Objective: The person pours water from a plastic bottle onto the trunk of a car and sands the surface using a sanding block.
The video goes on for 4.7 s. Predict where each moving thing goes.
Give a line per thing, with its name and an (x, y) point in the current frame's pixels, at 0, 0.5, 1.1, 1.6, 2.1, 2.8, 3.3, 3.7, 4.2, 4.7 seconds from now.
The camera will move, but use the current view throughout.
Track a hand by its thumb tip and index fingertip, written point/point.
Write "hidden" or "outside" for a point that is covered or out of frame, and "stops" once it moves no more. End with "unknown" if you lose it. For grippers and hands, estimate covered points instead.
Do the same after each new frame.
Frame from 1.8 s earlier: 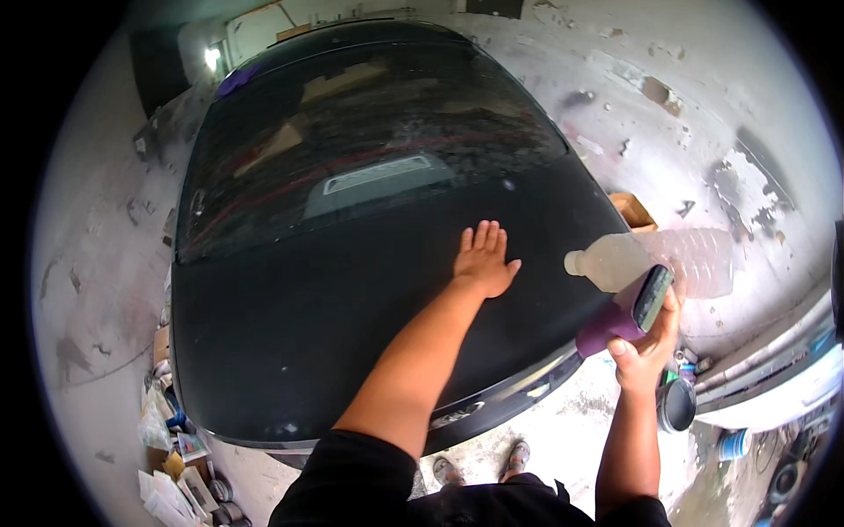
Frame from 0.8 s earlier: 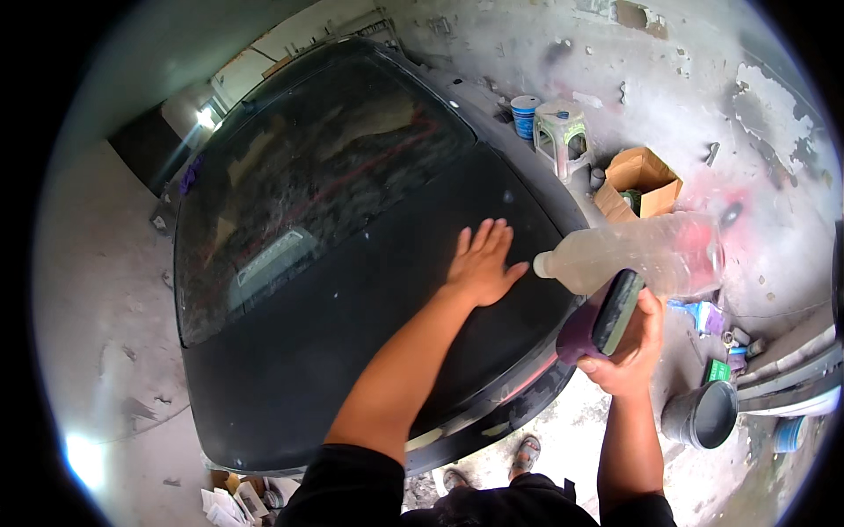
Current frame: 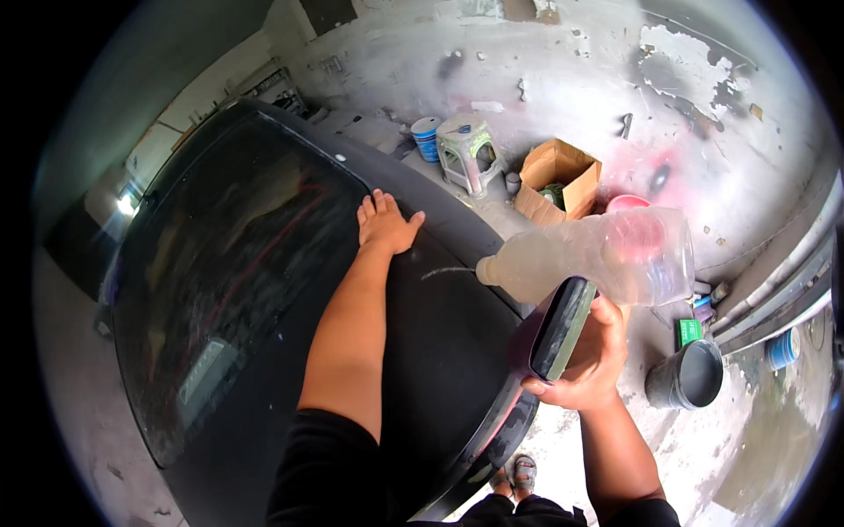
clear plastic water bottle: (593, 254) (598, 251) (638, 307) (627, 360) (510, 438) outside outside outside outside outside
purple and green sanding block: (553, 329) (553, 323) (598, 372) (593, 425) (502, 502) outside outside outside outside outside
left hand: (417, 216)/(383, 196) (407, 217)/(377, 195) (494, 394)/(495, 344) (515, 367)/(495, 325) (259, 516)/(237, 517) (315, 515)/(274, 497) outside/(313, 526) (429, 468)/(420, 435) outside outside
right hand: (517, 391)/(574, 292) (513, 374)/(586, 282) (564, 423)/(625, 334) (561, 476)/(611, 388) outside/(514, 473) outside outside outside outside outside

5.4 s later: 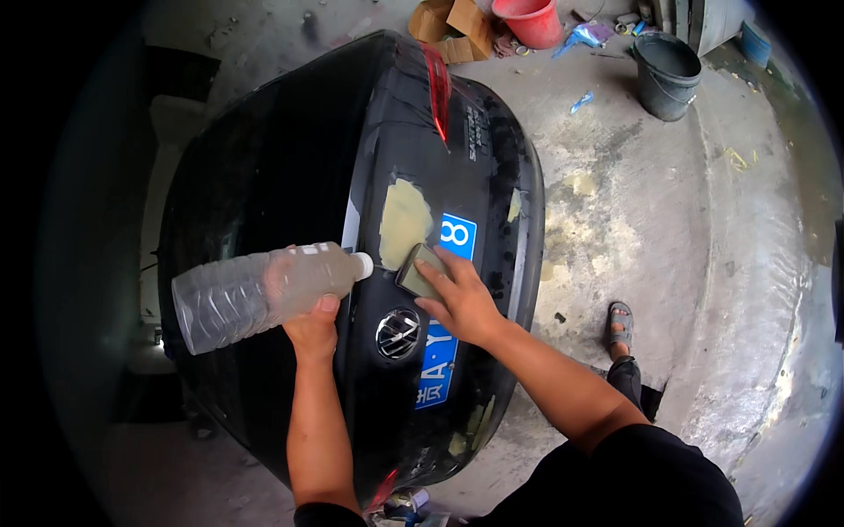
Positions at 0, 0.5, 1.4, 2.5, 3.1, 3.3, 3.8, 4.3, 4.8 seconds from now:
purple and green sanding block: (422, 271) (405, 270) (403, 250) (408, 267) (404, 237) (399, 237) (413, 259) (406, 249) (410, 233)
left hand: (330, 299)/(281, 252) (323, 285)/(280, 232) (335, 292)/(283, 230) (339, 293)/(274, 233) (342, 291)/(273, 232) (343, 294)/(275, 231) (343, 290)/(282, 229) stops
right hand: (423, 303)/(420, 262) (403, 303)/(394, 263) (400, 261)/(392, 223) (407, 291)/(390, 262) (410, 272)/(392, 244) (404, 267)/(384, 239) (411, 289)/(399, 257) (401, 281)/(393, 242) (404, 269)/(402, 230)

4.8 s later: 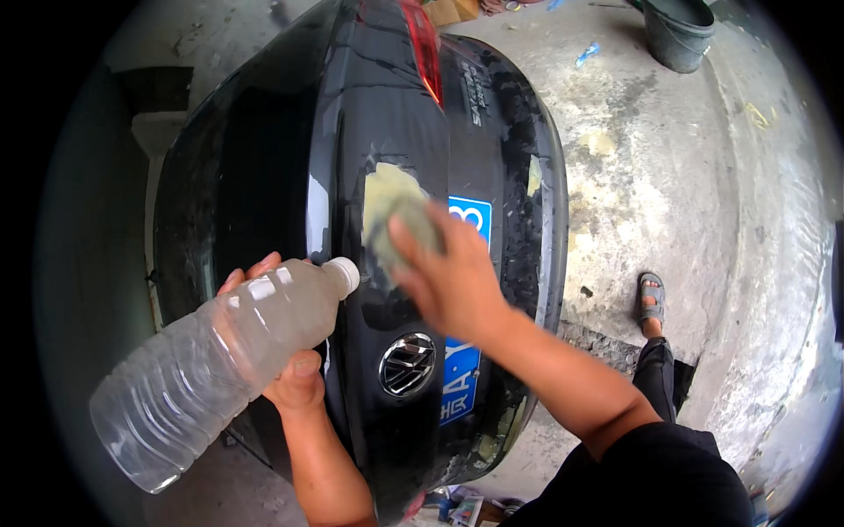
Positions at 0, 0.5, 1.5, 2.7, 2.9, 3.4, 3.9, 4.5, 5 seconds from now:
clear plastic water bottle: (222, 366) (225, 361) (225, 354) (229, 351) (231, 343) (228, 338) (225, 344) (235, 348) (245, 343)
purple and green sanding block: (405, 235) (424, 300) (409, 270) (439, 281) (430, 183) (443, 180) (443, 276) (423, 188) (427, 159)
left hand: (309, 362)/(228, 267) (324, 350)/(246, 259) (328, 345)/(247, 257) (325, 340)/(246, 255) (323, 333)/(248, 248) (320, 331)/(247, 248) (314, 337)/(245, 253) (312, 336)/(245, 252) (321, 336)/(232, 260)
right hand: (403, 282)/(392, 234) (423, 337)/(407, 298) (415, 308)/(394, 272) (429, 316)/(423, 275) (422, 218)/(428, 168) (431, 218)/(438, 169) (434, 313)/(429, 270) (417, 225)/(415, 174) (420, 194)/(426, 145)

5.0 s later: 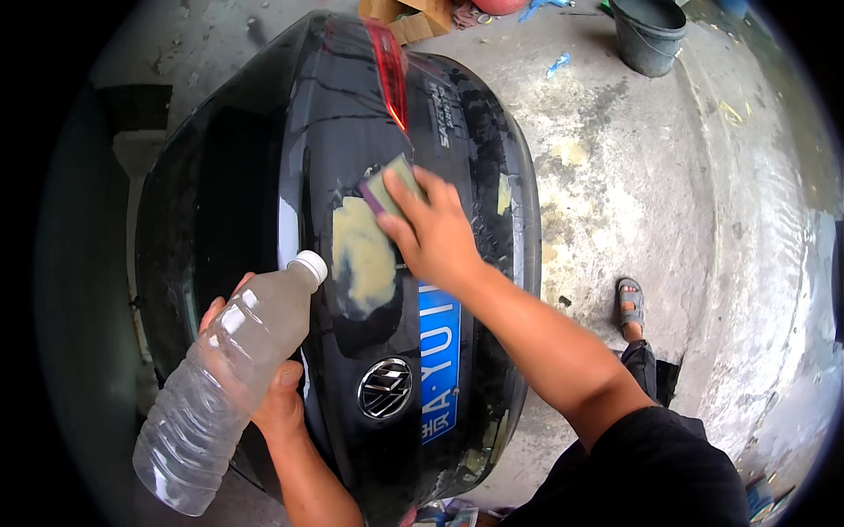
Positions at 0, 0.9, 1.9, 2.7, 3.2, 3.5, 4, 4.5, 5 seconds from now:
clear plastic water bottle: (228, 379) (223, 389) (220, 382) (222, 380) (220, 386) (221, 383) (221, 385) (220, 396) (218, 397)
purple and green sanding block: (390, 190) (372, 254) (368, 188) (366, 215) (361, 307) (367, 279) (368, 308) (354, 261) (359, 306)
left hand: (296, 372)/(211, 299) (290, 371)/(206, 309) (292, 354)/(211, 299) (294, 352)/(214, 296) (283, 364)/(207, 303) (284, 365)/(209, 301) (286, 368)/(207, 304) (285, 383)/(200, 313) (281, 385)/(201, 313)
right hand: (386, 225)/(389, 176) (354, 282)/(367, 233) (345, 212)/(369, 161) (346, 250)/(354, 197) (367, 342)/(337, 307) (374, 304)/(337, 288) (375, 341)/(343, 319) (365, 305)/(331, 287) (371, 336)/(334, 323)

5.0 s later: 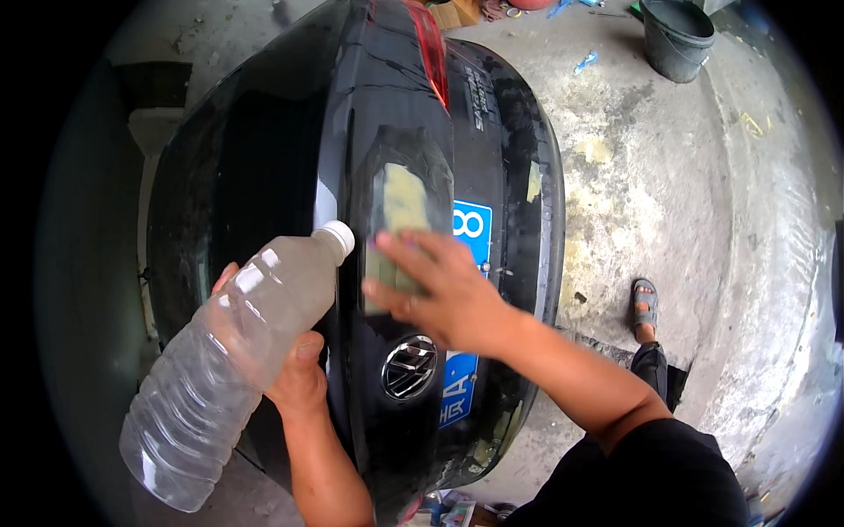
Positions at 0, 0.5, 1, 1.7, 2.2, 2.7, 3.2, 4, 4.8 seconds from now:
clear plastic water bottle: (235, 361) (236, 361) (237, 359) (248, 358) (245, 354) (244, 343) stops
purple and green sanding block: (394, 275) (403, 296) (408, 265) (400, 256) (404, 209) (402, 123) (406, 144) (407, 152) (411, 134)
left hand: (314, 349)/(222, 270) (318, 351)/(230, 271) (322, 343)/(225, 268) (330, 326)/(235, 253) (330, 325)/(230, 255) (331, 317)/(233, 246) (333, 321)/(234, 249) (333, 320)/(234, 247) (329, 315)/(237, 244)
right hand: (402, 308)/(367, 290) (411, 323)/(379, 306) (412, 302)/(388, 267) (390, 293)/(384, 244) (392, 248)/(391, 198) (388, 153)/(397, 104) (396, 182)/(398, 132) (413, 196)/(390, 151) (403, 167)/(404, 117)

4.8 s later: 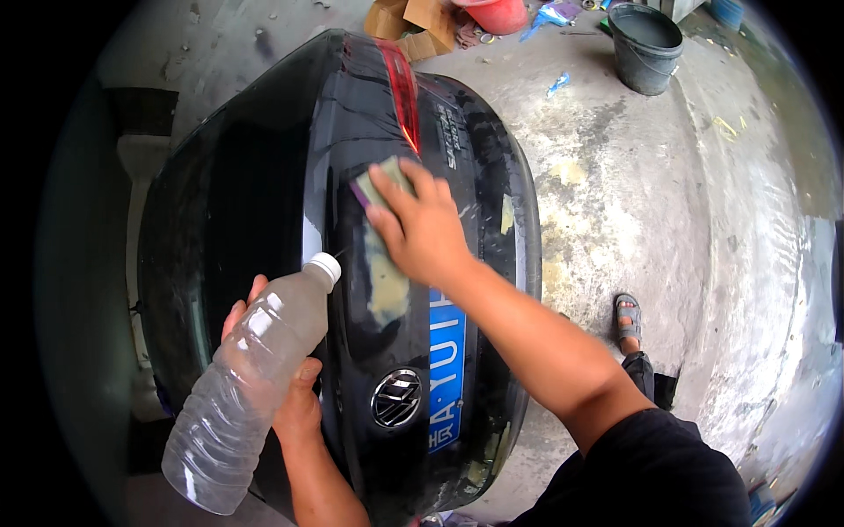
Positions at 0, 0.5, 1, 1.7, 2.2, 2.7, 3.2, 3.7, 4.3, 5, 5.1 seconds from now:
clear plastic water bottle: (251, 382) (249, 390) (248, 387) (255, 387) (248, 388) (242, 392) (240, 382) (237, 387) (237, 383) (232, 389) (229, 391)
purple and green sanding block: (382, 187) (392, 259) (412, 288) (408, 264) (417, 312) (415, 271) (427, 219) (430, 326) (392, 306) (413, 338) (413, 347)
left hand: (319, 362)/(234, 298) (322, 372)/(235, 306) (320, 370)/(233, 306) (328, 370)/(239, 304) (326, 381)/(240, 308) (321, 380)/(240, 307) (321, 376)/(246, 305) (314, 388)/(244, 315) (304, 385)/(237, 315) stops
right hand: (377, 218)/(374, 172) (385, 295)/(377, 252) (409, 322)/(395, 286) (410, 298)/(393, 261) (416, 345)/(402, 313) (408, 307)/(402, 266) (420, 246)/(423, 208) (425, 356)/(411, 327) (402, 345)/(376, 322) (406, 363)/(383, 343) (409, 366)/(388, 345)

